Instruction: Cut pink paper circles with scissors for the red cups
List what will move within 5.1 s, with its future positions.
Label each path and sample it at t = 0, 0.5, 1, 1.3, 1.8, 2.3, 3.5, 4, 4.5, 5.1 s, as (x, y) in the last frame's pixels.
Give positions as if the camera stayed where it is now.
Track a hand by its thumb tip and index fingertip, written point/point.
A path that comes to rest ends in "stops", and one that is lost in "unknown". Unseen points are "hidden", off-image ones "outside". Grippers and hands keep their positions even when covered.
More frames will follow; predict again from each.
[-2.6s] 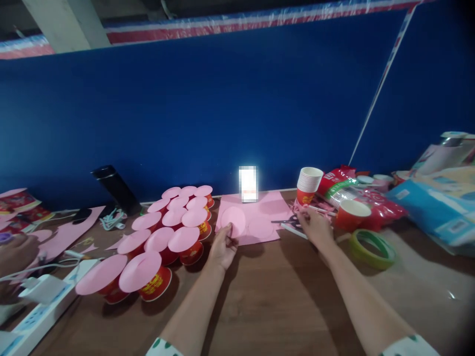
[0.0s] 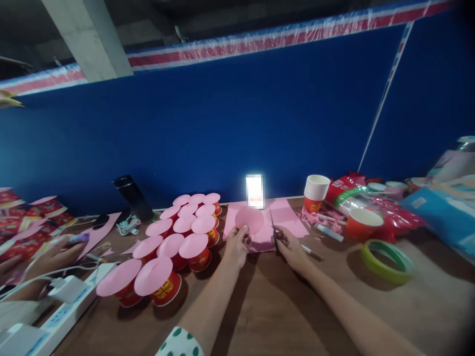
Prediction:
pink paper circle: (249, 221) (241, 218) (240, 218) (240, 219) (246, 220) stops
black-handled scissors: (274, 231) (269, 239) (267, 243) stops
right hand: (274, 239)/(272, 228) (267, 247)/(266, 235) (267, 252)/(265, 241) (265, 252)/(264, 241) (263, 255)/(261, 244) stops

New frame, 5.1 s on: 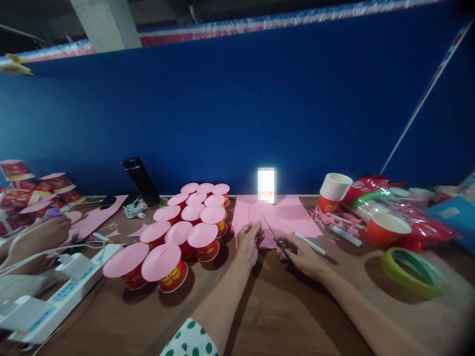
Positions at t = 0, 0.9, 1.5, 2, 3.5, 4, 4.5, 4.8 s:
black-handled scissors: (278, 241) (279, 241) (279, 243) (279, 242) (287, 234) (317, 219) (312, 226) (310, 227)
right hand: (277, 249)/(272, 241) (278, 249)/(273, 241) (278, 248)/(273, 241) (278, 248)/(274, 241) (291, 243)/(286, 234) (316, 225)/(313, 215) (316, 232)/(315, 231) (315, 233)/(316, 231)

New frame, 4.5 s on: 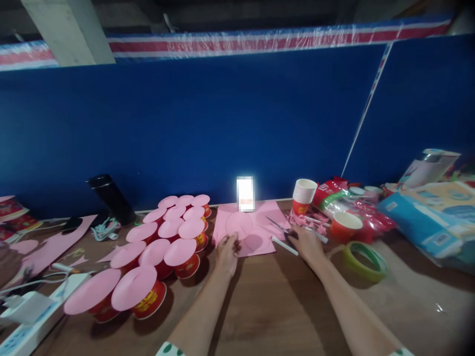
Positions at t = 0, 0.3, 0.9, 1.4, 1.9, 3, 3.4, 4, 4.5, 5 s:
pink paper circle: (238, 226) (245, 228) (240, 228) (254, 233) (255, 234) (253, 233) (254, 235) (255, 235) (255, 238) (253, 239)
left hand: (238, 233)/(233, 238) (243, 234)/(240, 238) (240, 236)/(235, 239) (251, 241)/(248, 244) (252, 242)/(249, 246) (250, 241)/(249, 243) (252, 243)/(252, 244) (254, 245)/(254, 242) (257, 248)/(256, 243) (254, 244)/(250, 239)
right hand: (290, 235)/(289, 235) (289, 236)/(290, 234) (289, 232)/(287, 227) (264, 238)/(264, 240) (262, 242)/(265, 245) (263, 242)/(266, 245) (260, 246)/(261, 249) (259, 246)/(260, 246) (256, 249)/(258, 250) (260, 241)/(260, 252)

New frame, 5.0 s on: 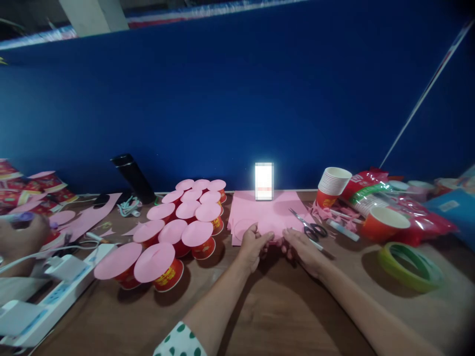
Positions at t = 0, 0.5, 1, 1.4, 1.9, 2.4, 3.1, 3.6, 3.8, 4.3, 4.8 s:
left hand: (274, 232)/(268, 226) (276, 235)/(270, 226) (276, 234)/(270, 226) (276, 234)/(270, 226) (274, 233)/(267, 221) (274, 232)/(266, 220) (276, 236)/(262, 218) stops
right hand: (282, 229)/(280, 241) (278, 235)/(278, 241) (278, 236)/(280, 242) (277, 237)/(278, 241) (276, 238)/(277, 242) (277, 240)/(278, 243) (278, 236)/(280, 240) stops

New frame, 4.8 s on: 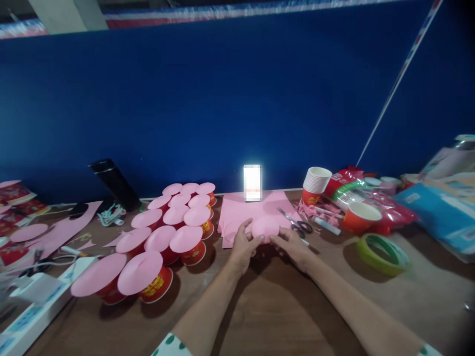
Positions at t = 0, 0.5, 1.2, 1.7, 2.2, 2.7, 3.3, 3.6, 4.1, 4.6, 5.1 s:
pink paper circle: (266, 227) (264, 227) (261, 226) (264, 228) (270, 241) (267, 263) stops
white glue pen: (304, 241) (304, 241) (304, 241) (294, 229) (297, 222) (295, 231) (298, 233) (275, 232) (266, 234) (266, 238) (275, 243)
left hand: (265, 234)/(251, 219) (263, 234)/(249, 218) (260, 233)/(253, 222) (262, 234)/(258, 227) (267, 249)/(265, 235) (262, 266)/(263, 254) (262, 262)/(260, 251) (269, 241)/(268, 234) (261, 229)/(266, 228) (266, 238)/(273, 242) (275, 245)/(281, 241)
right hand: (269, 236)/(271, 239) (294, 216)/(295, 226) (329, 206)/(327, 203) (294, 235)/(295, 235) (292, 218)/(293, 225) (285, 226)/(286, 228) (286, 219)/(285, 225) (276, 229)/(271, 227) (268, 239)/(265, 236) (275, 233)/(268, 233) (276, 230)/(271, 242)

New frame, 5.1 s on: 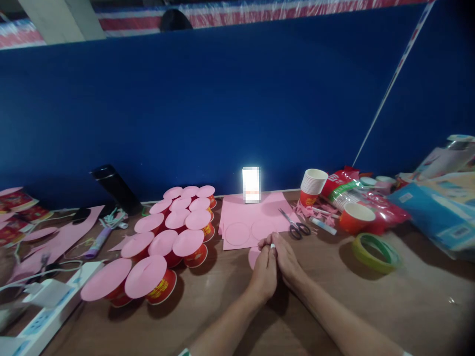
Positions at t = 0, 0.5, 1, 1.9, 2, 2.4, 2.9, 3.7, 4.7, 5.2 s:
pink paper circle: (259, 258) (259, 258) (259, 258) (259, 258) (259, 258) (259, 258) (260, 259) (270, 276) (259, 237) (258, 237)
white glue pen: (272, 249) (290, 272) (250, 270) (253, 243) (255, 241) (242, 240) (234, 242) (247, 244) (239, 242) (238, 242)
left hand: (273, 247)/(279, 243) (292, 270)/(297, 285) (254, 273)/(258, 280) (261, 242)/(261, 246) (262, 240)/(263, 243) (250, 241)/(252, 240) (235, 232)/(238, 229) (257, 246)/(258, 245) (258, 242)/(249, 246) (258, 240)/(250, 245)
right hand: (274, 233)/(270, 245) (319, 204)/(316, 212) (294, 242)/(294, 242) (294, 255)/(286, 245) (294, 256)/(285, 247) (281, 255)/(276, 252) (272, 269)/(266, 266) (278, 281)/(277, 262) (268, 235)/(271, 238) (263, 243)/(263, 239)

